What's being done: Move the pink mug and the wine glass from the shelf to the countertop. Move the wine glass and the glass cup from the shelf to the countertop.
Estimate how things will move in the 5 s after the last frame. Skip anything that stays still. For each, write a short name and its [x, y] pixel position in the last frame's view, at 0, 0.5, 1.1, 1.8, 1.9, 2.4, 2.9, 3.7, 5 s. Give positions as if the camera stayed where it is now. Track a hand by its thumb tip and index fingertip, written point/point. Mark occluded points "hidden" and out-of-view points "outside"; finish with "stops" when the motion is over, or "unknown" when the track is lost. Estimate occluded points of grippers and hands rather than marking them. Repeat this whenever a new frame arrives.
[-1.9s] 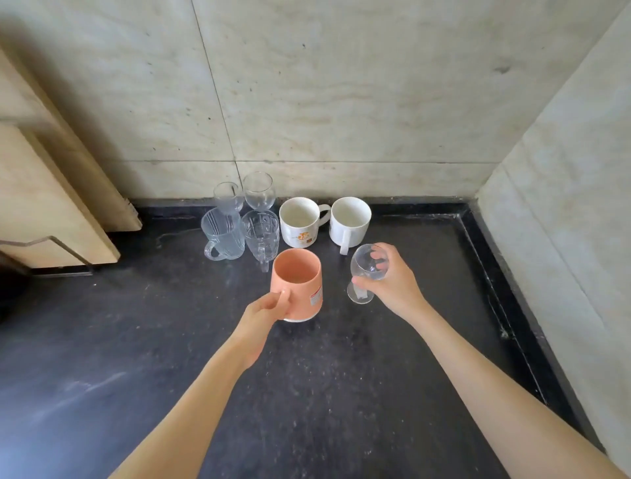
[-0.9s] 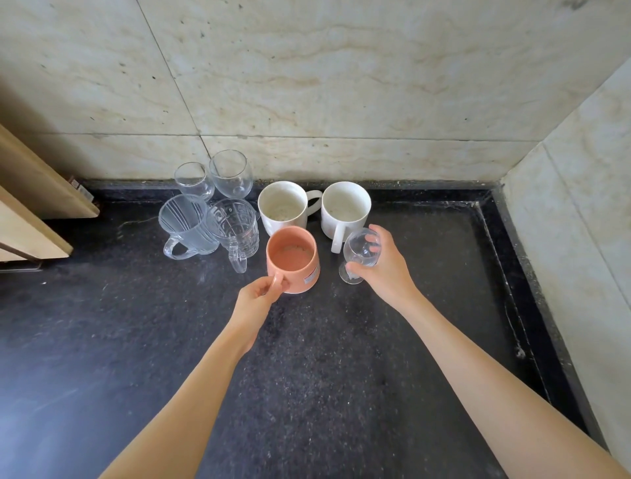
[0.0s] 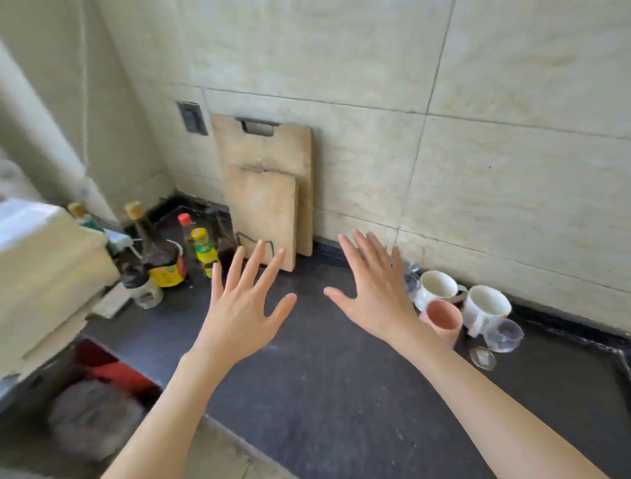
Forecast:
left hand: [293, 294]/[280, 245] outside unknown
right hand: [322, 284]/[339, 230] outside unknown

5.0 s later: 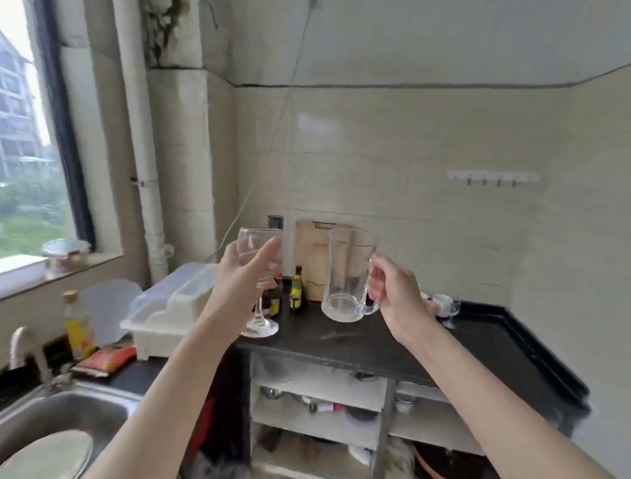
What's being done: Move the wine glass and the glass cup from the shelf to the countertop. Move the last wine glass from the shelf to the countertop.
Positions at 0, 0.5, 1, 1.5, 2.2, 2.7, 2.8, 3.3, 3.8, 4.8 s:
slim wine glass: [258, 275] [367, 271] [378, 289] [378, 315] [380, 319] [381, 322] [382, 323] [382, 323] [382, 323] hidden
tall glass cup with handle: [349, 276] [431, 270] [425, 289] [413, 311] [402, 320] [403, 321] [403, 321] [402, 324] [402, 324] hidden
left hand: [282, 240]/[265, 236] [384, 245]/[372, 245] [394, 266]/[386, 276] [393, 293]/[383, 291] [392, 299]/[387, 293] [392, 302]/[386, 295] [392, 302]/[381, 297] [382, 265]/[374, 257] [366, 266]/[353, 253] outside
right hand: [367, 258]/[371, 272] [447, 260]/[451, 266] [436, 275]/[437, 279] [420, 301]/[418, 301] [407, 309]/[402, 311] [407, 317]/[407, 316] [407, 312]/[409, 314] [399, 271]/[404, 267] [377, 262]/[370, 246] outside/[208, 420]

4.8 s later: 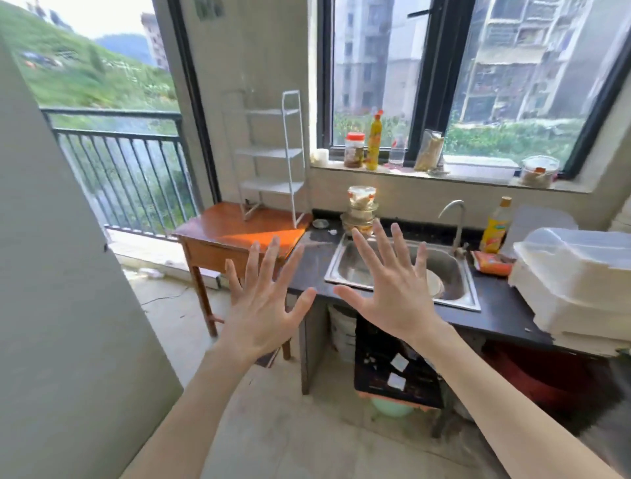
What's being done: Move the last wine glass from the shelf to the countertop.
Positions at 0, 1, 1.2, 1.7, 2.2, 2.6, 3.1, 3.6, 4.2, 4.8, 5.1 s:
clear wine glass: hidden [249, 90] [249, 90] [249, 90] [249, 90] [249, 85] [247, 86] [300, 128] [516, 346] hidden hidden
left hand: [312, 289]/[300, 239] [213, 158]/[207, 140] [212, 145]/[208, 128] [216, 106]/[214, 91] [231, 92]/[232, 83] [231, 93]/[234, 89] [233, 102]/[235, 88] [264, 135]/[286, 120] [423, 266]/[491, 250] outside unknown
right hand: [338, 288]/[357, 224] [235, 151]/[241, 125] [233, 137]/[240, 115] [232, 94]/[241, 78] [239, 84]/[256, 81] [241, 81]/[254, 78] [239, 79]/[251, 71] [288, 119]/[311, 109] [486, 299]/[578, 319] unknown

